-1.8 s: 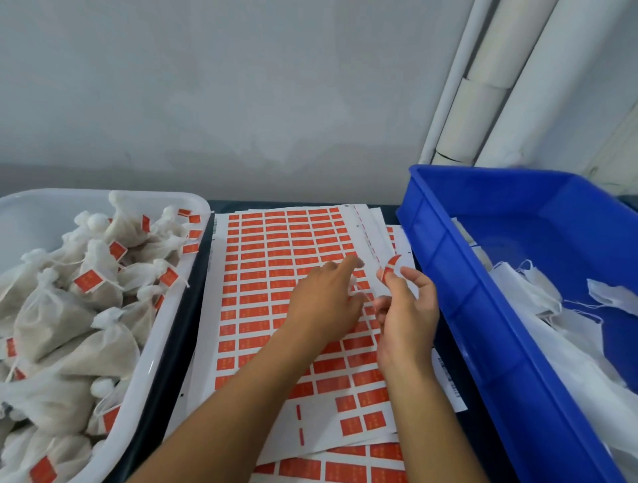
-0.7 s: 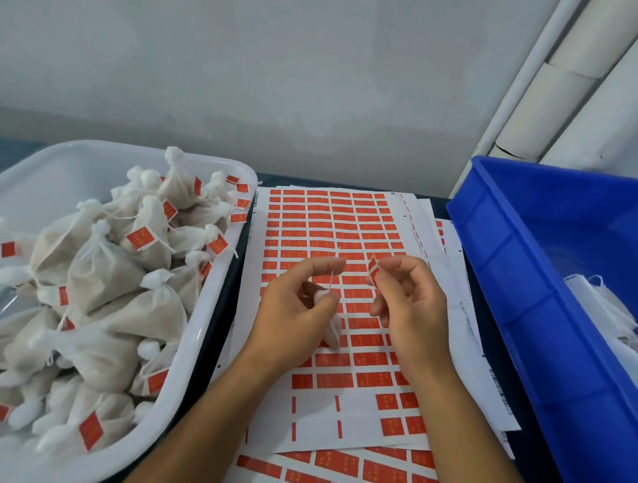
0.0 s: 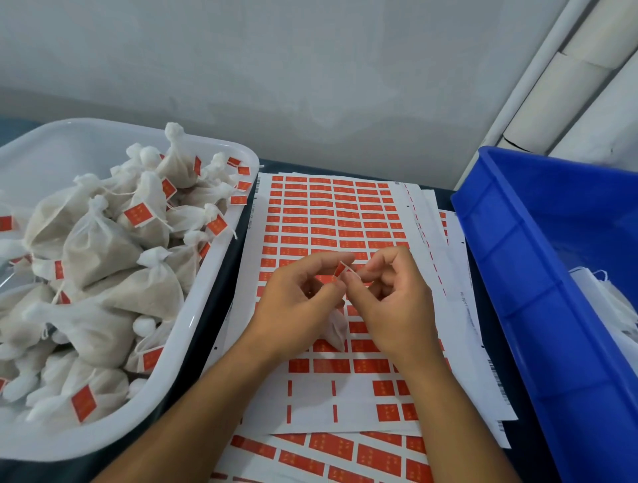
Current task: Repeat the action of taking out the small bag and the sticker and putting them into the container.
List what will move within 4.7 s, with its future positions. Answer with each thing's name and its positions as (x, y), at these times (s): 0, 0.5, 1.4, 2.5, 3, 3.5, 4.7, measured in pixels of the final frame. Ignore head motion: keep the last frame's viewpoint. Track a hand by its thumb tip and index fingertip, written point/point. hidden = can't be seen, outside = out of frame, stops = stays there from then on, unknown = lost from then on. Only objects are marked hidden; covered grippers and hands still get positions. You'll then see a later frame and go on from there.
small white drawstring bag: (334, 325) (333, 325) (327, 296) (313, 288) (327, 285) (179, 210) (151, 232)
red sticker label: (343, 269) (340, 269) (353, 259) (348, 265) (361, 250) (213, 135) (130, 214)
left hand: (341, 275)/(356, 254) (344, 271)/(343, 238) (365, 282)/(350, 248) (344, 265)/(341, 270) (360, 279)/(346, 251) (330, 253)/(318, 244) (316, 251)/(317, 238)
right hand: (342, 272)/(366, 269) (347, 269)/(351, 259) (366, 258)/(370, 255) (353, 265)/(348, 254) (363, 245)/(357, 246) (215, 101)/(210, 120) (279, 141)/(274, 186)

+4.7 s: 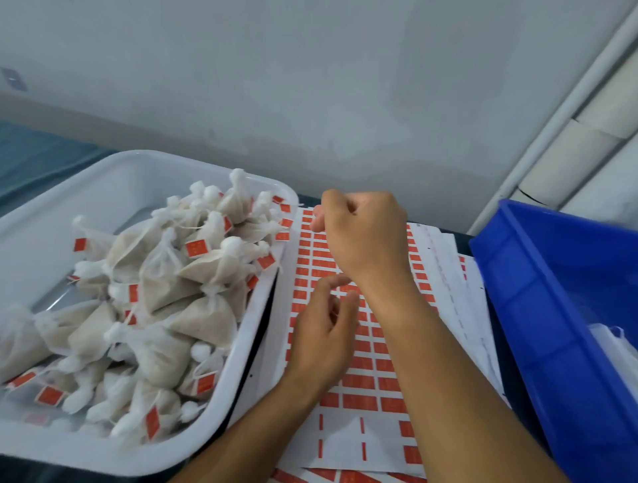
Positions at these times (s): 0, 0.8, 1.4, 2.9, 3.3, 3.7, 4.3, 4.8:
small white drawstring bag: hidden (579, 314) (602, 345) (363, 303) (373, 334) (382, 341) (392, 358) (389, 354)
left hand: (353, 291)/(354, 278) (361, 292)/(355, 286) (343, 289)/(339, 287) (368, 303)/(355, 289) (384, 319)/(384, 334) (384, 332)/(388, 335) (392, 326)/(396, 337) (418, 359)/(404, 356)
right hand: (334, 193)/(323, 231) (575, 304)/(598, 304) (620, 324)/(623, 321) (390, 297)/(390, 281) (386, 307)/(380, 300) (396, 303)/(386, 302) (416, 291)/(396, 298) (436, 286)/(420, 295)

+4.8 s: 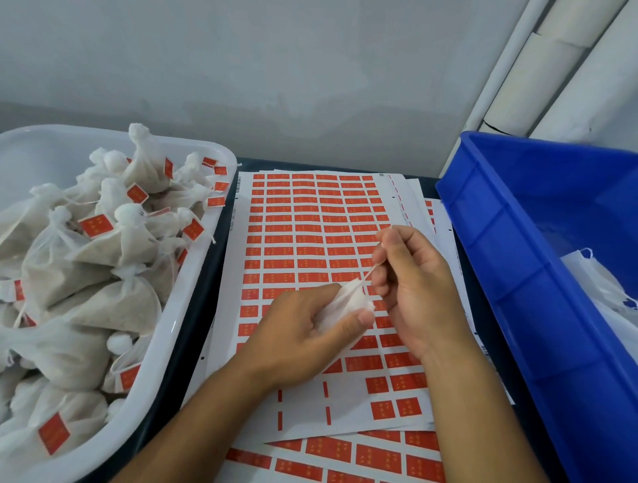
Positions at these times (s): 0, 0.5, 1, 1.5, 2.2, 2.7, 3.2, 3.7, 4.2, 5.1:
small white drawstring bag: (344, 311) (333, 294) (320, 286) (331, 297) (346, 280) (301, 268) (306, 263) (322, 282) (342, 305) (326, 294)
left hand: (372, 311)/(364, 310) (354, 291)/(343, 317) (339, 282)/(334, 285) (354, 301)/(341, 312) (330, 265)/(371, 305) unknown
right hand: (388, 229)/(371, 242) (391, 225)/(373, 221) (345, 255)/(326, 271) (361, 243)/(343, 254) (372, 237)/(356, 250) (314, 275)/(307, 295) (353, 248)/(338, 265) (318, 284)/(306, 288) (333, 273)/(332, 266) (316, 299)/(310, 267)

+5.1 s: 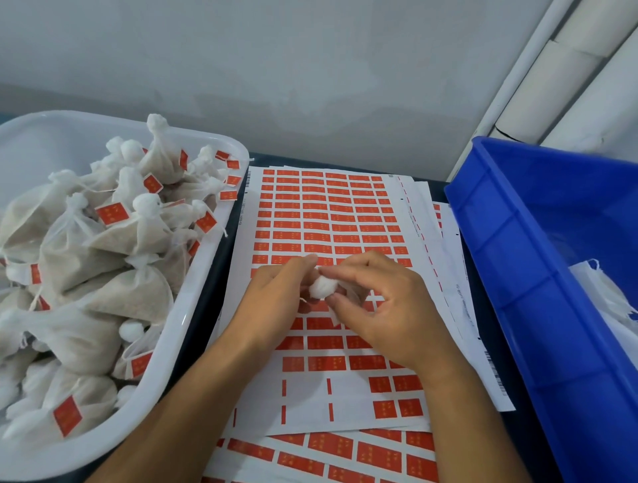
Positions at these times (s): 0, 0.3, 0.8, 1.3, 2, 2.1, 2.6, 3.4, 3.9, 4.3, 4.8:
small white drawstring bag: (334, 292) (345, 290) (361, 275) (355, 271) (362, 277) (363, 280) (375, 292) (360, 288) (354, 293) (345, 301) (355, 296)
left hand: (307, 249)/(335, 269) (327, 264)/(339, 279) (353, 268)/(365, 279) (360, 270)/(355, 271) (343, 258)/(338, 252) (339, 254)/(333, 253) (338, 260)/(344, 272) (339, 273)/(338, 249) (339, 273)/(331, 267) (321, 273)/(320, 289) (312, 276)/(316, 285)
right hand: (325, 297)/(320, 265) (335, 284)/(327, 262) (355, 264)/(340, 258) (357, 261)/(336, 255) (350, 250)/(336, 244) (348, 250)/(335, 246) (356, 249)/(331, 250) (350, 251)/(333, 250) (343, 256)/(329, 267) (337, 265)/(330, 265) (332, 280)/(340, 268)

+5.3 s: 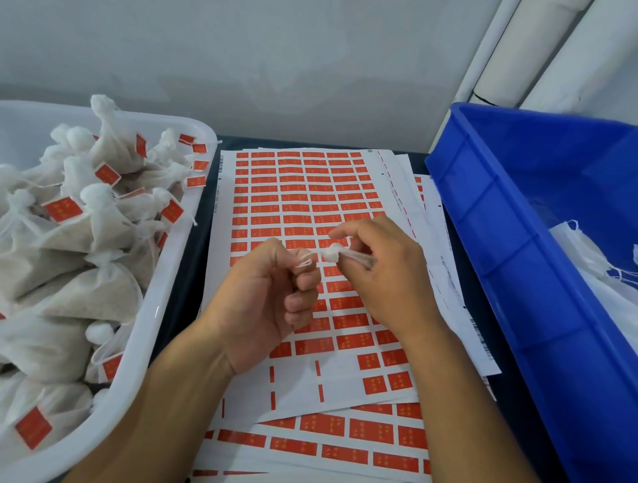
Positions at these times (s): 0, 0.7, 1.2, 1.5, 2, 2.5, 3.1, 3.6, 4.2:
small white drawstring bag: (349, 256) (359, 248) (336, 256) (311, 228) stops
white sheet of red stickers: (310, 264) (310, 264) (312, 262) (307, 254) (302, 237) (298, 234) (288, 234) stops
left hand: (300, 263)/(303, 278) (335, 279)/(330, 302) (377, 350)/(354, 311) (358, 333)/(331, 291) (341, 306)/(323, 268) (362, 308)/(340, 315) (363, 311)/(336, 325) (352, 301)/(344, 318) (339, 295)/(337, 323)
right hand: (331, 253)/(332, 231) (340, 240)/(343, 243) (350, 239)/(356, 215) (400, 256)/(411, 247) (400, 282)/(394, 283) (371, 307)/(360, 296) (361, 285)/(344, 289) (356, 285)/(344, 277) (357, 283)/(352, 266)

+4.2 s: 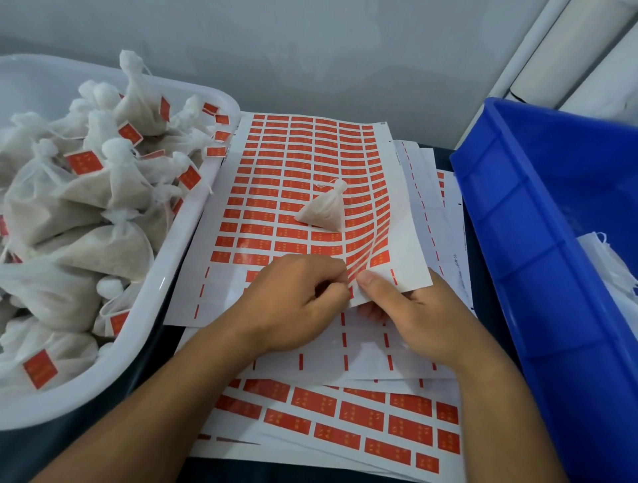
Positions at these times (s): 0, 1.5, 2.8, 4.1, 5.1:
white sheet of red stickers: (302, 212) (302, 216) (302, 214) (305, 216) (316, 241)
red sticker label: (351, 289) (355, 284) (355, 291) (354, 289) (338, 265)
left hand: (348, 280)/(343, 308) (355, 294)/(350, 319) (364, 294)/(351, 315) (355, 282)/(352, 300) (334, 259)/(332, 271)
right hand: (369, 268)/(365, 250) (371, 268)/(357, 263) (373, 283)/(361, 268) (375, 274)/(371, 273) (422, 368)/(416, 378)

